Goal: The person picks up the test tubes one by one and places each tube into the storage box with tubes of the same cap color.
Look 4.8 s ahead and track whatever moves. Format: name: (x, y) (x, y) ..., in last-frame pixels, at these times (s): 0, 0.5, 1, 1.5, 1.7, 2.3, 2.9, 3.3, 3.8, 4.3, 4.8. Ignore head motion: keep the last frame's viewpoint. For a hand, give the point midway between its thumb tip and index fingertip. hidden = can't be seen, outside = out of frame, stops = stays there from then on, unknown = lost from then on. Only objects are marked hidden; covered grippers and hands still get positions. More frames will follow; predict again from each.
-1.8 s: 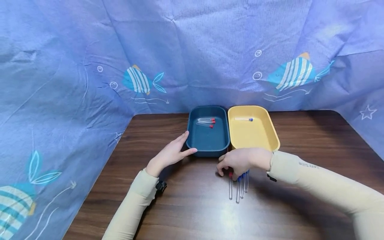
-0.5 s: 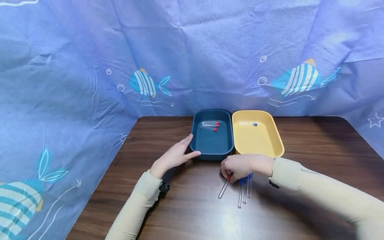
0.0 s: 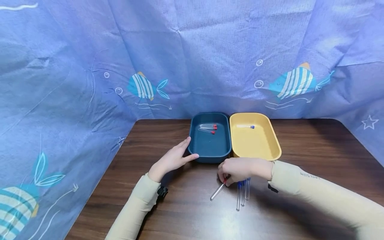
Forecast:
red-capped test tube: (219, 189) (218, 170) (218, 129) (216, 115) (213, 111) (211, 115) (209, 124) (208, 128) (208, 132) stops
right hand: (225, 186) (225, 167) (229, 128) (227, 113) (222, 110) (219, 115) (217, 121) (213, 129) (213, 135) (216, 135) (216, 132)

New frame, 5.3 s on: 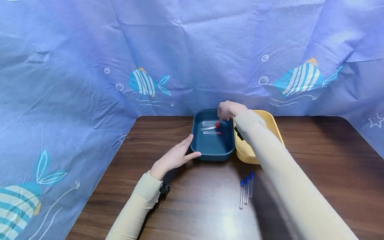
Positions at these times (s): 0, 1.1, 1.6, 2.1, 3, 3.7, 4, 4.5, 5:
blue-capped test tube: (241, 195) (241, 195) (241, 195) (241, 195) (241, 195) (238, 194) (233, 191) (232, 187) (231, 184)
blue-capped test tube: (247, 191) (247, 191) (247, 191) (247, 191) (247, 191) (242, 191) (238, 189) (236, 186) (235, 184)
right hand: (220, 119) (243, 128) (242, 155) (248, 173) (245, 183) (241, 185) (240, 184) stops

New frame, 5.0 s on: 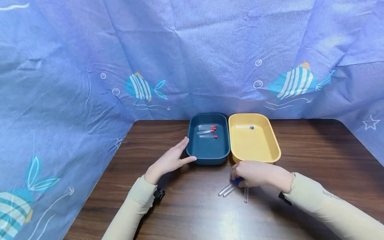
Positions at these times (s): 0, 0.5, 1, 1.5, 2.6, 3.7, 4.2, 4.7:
blue-capped test tube: (227, 187) (228, 188) (229, 188) (227, 187) (228, 178) (241, 120) (241, 110) (241, 114)
right hand: (237, 186) (238, 187) (238, 186) (237, 187) (239, 180) (250, 122) (248, 110) (246, 116)

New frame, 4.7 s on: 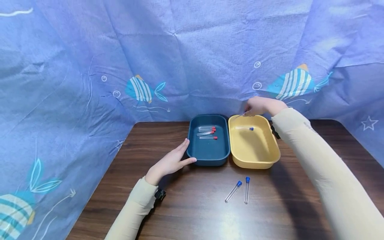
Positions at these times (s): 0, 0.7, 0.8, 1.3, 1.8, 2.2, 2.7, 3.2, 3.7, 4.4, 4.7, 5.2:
blue-capped test tube: (240, 115) (242, 124) (243, 125) (243, 129) (244, 132) stops
right hand: (246, 117) (245, 123) (246, 125) (255, 131) (256, 131) (257, 130) (257, 128) (251, 127) (248, 125) (250, 140) (251, 149) (251, 163)

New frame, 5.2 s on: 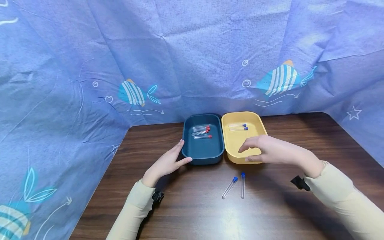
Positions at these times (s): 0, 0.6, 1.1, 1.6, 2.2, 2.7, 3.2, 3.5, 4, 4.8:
blue-capped test tube: (243, 185) (243, 185) (243, 185) (249, 185) (244, 185) (245, 185) (244, 173) (244, 161) (246, 135) (238, 100)
right hand: (243, 158) (248, 180) (247, 184) (247, 184) (248, 185) (249, 185) (249, 177) (250, 164) (252, 137) (242, 102)

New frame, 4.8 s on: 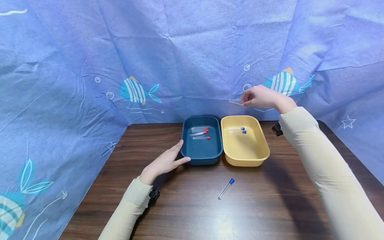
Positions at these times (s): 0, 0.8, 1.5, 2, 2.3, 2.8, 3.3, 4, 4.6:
blue-capped test tube: (239, 103) (236, 124) (236, 129) stops
right hand: (243, 105) (241, 124) (241, 130) (240, 130) (241, 129) (237, 127) (234, 126) (226, 147) (228, 181)

